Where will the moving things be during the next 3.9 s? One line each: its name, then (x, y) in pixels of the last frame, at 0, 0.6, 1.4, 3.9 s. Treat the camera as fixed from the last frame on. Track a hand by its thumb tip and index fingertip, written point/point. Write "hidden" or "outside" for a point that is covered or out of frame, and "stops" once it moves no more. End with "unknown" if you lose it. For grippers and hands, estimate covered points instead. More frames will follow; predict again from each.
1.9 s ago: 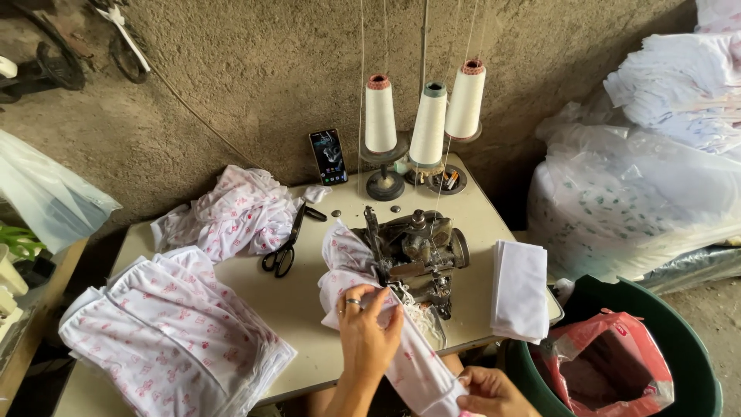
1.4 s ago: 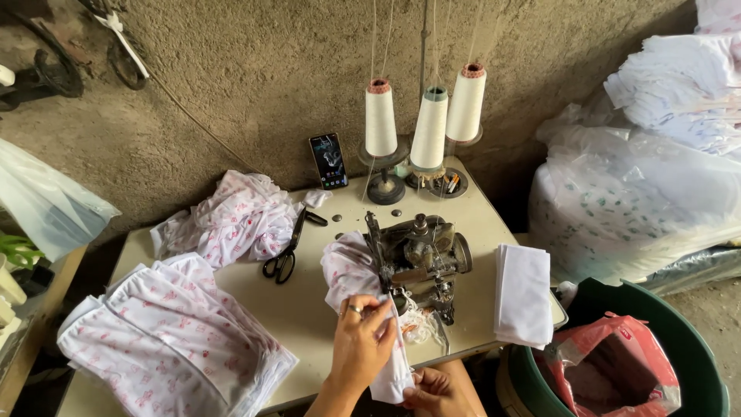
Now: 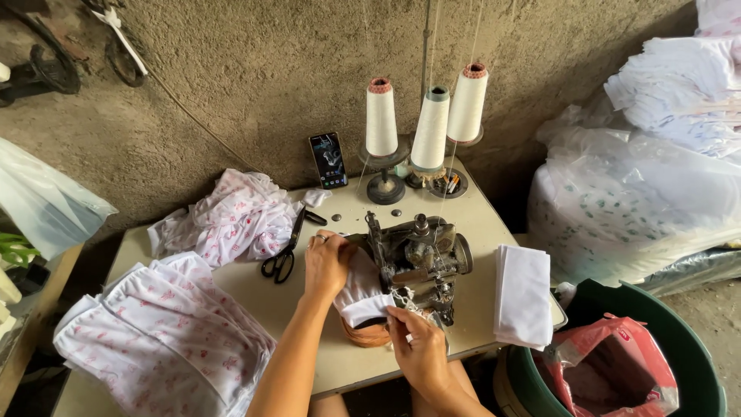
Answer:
pink-print white baby pants: (359, 284) (342, 285) (408, 348) (134, 394)
left hand: (347, 244)/(346, 247) (313, 252)/(309, 256) (392, 415)/(361, 368) (40, 392)/(41, 382)
right hand: (390, 321)/(387, 307) (376, 324)/(386, 298) (415, 302)/(417, 304) (192, 297)/(187, 284)

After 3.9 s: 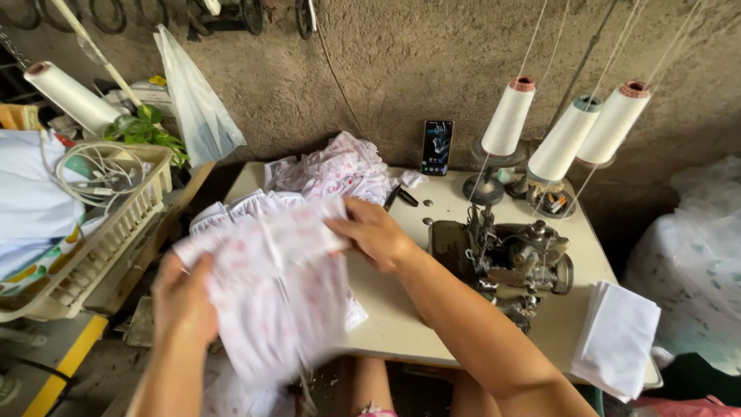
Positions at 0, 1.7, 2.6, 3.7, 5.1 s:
pink-print white baby pants: (276, 284) (285, 268) stops
pink-print white baby pants: hidden (377, 163) (470, 406) (492, 394) (510, 408)
left hand: (206, 259)/(205, 252) (365, 136)/(360, 137) (443, 362)/(449, 362) (456, 361)/(459, 350) (554, 361)/(541, 349)
right hand: (328, 225)/(322, 213) (436, 314)/(435, 284) outside/(515, 359) (563, 366)/(560, 344) (554, 368)/(558, 349)

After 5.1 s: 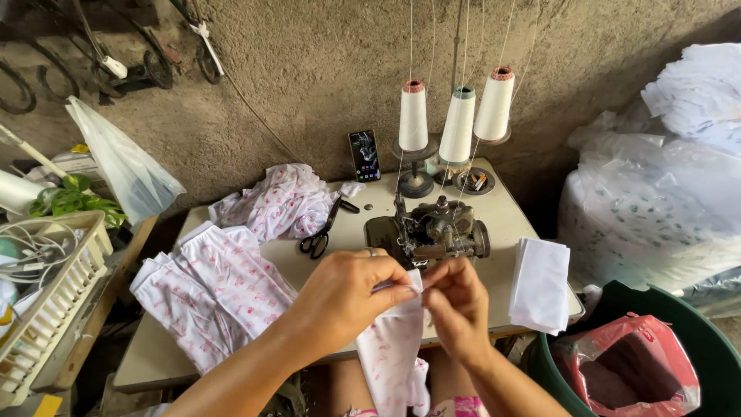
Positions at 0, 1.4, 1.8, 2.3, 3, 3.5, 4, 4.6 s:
pink-print white baby pants: (391, 342) (371, 328) (381, 328) (406, 341) (410, 332) (407, 329) (401, 319) (397, 301)
left hand: (414, 295)/(406, 289) (346, 269)/(345, 263) (376, 258)/(376, 253) (402, 293)/(401, 271) (403, 292)/(409, 263) (410, 284)/(408, 270) (413, 286)/(409, 266) (411, 285)/(408, 274)
right hand: (421, 302)/(427, 288) (414, 360)/(417, 362) (414, 375)/(422, 376) (421, 395)/(418, 392) (428, 366)/(428, 366) (424, 370)/(427, 370) (417, 336)/(422, 337) (413, 301)/(415, 303)

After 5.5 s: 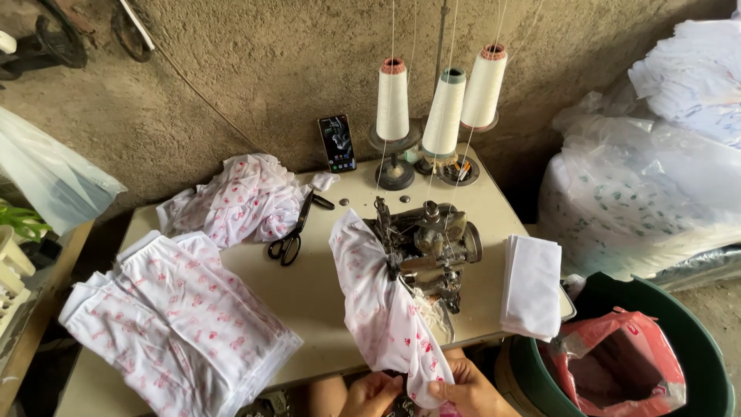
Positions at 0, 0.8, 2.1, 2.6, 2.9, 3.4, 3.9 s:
pink-print white baby pants: (382, 313) (373, 299) (428, 350) (377, 407) (380, 397) (373, 404) (367, 400)
left hand: (402, 377)/(401, 397) (434, 341)/(411, 320) (397, 358)/(395, 352) (375, 381)/(380, 375) (362, 374)/(370, 371) (346, 389)/(353, 383) (315, 411)/(318, 408)
right hand: (430, 384)/(427, 378) (398, 355)/(383, 338) (460, 380)/(438, 370) (362, 356)/(352, 358) (374, 371)/(354, 345) (384, 363)/(380, 363) (382, 354)/(376, 357)

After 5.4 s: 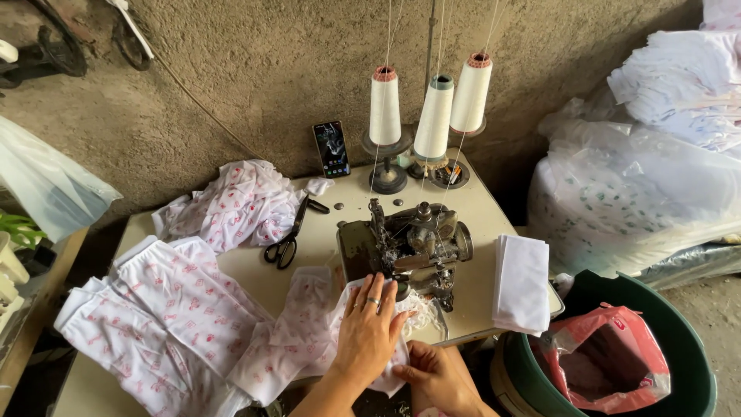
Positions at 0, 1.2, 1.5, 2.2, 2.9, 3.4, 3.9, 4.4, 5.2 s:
pink-print white baby pants: (310, 336) (318, 333) (322, 333) (326, 327) (319, 328) stops
bunch of white fabric trimmings: (419, 313) (410, 317) (418, 318) (612, 363) hidden hidden hidden hidden hidden
white fabric strip: (522, 284) (522, 284) (522, 284) (522, 284) (526, 278) (549, 282) (495, 331) (447, 341) (403, 332)
left hand: (407, 313)/(394, 282) (344, 372)/(313, 351) (359, 373)/(330, 351) (382, 354)/(371, 337) (500, 304)/(499, 301) (496, 303)/(499, 300) (488, 309)/(493, 310) (447, 322)/(454, 334) (367, 318)/(369, 317)
right hand: (393, 368)/(390, 362) (411, 315)/(407, 303) (422, 335)/(429, 299) (595, 370)/(621, 349) (513, 314)/(517, 312) (579, 293)/(575, 289) (519, 338)/(530, 266) (486, 331)/(474, 274) (438, 332)/(452, 343)

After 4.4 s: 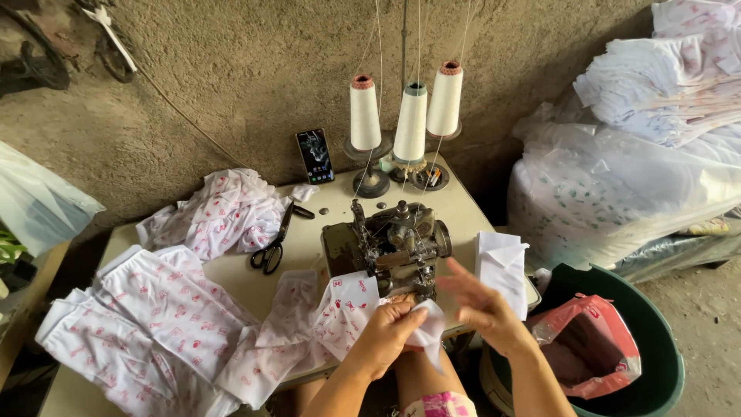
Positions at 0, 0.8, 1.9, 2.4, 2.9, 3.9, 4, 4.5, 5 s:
pink-print white baby pants: (303, 328) (303, 328) (303, 328) (303, 328) (303, 328) (308, 323) (305, 323) (304, 316) (306, 309)
white fabric strip: (426, 330) (385, 324) (375, 325) (371, 325) (377, 334) (379, 329) (378, 321) (369, 306) (366, 289)
left hand: (426, 312)/(433, 324) (350, 313)/(352, 312) (351, 277)/(352, 271) (365, 273)/(357, 263) (362, 274)/(356, 267) (362, 310)/(381, 288) (372, 308)/(380, 294) (370, 304)/(374, 291) (371, 310)/(375, 288)
right hand: (462, 318)/(450, 266) (418, 322)/(432, 333) (396, 370)/(412, 382) unknown

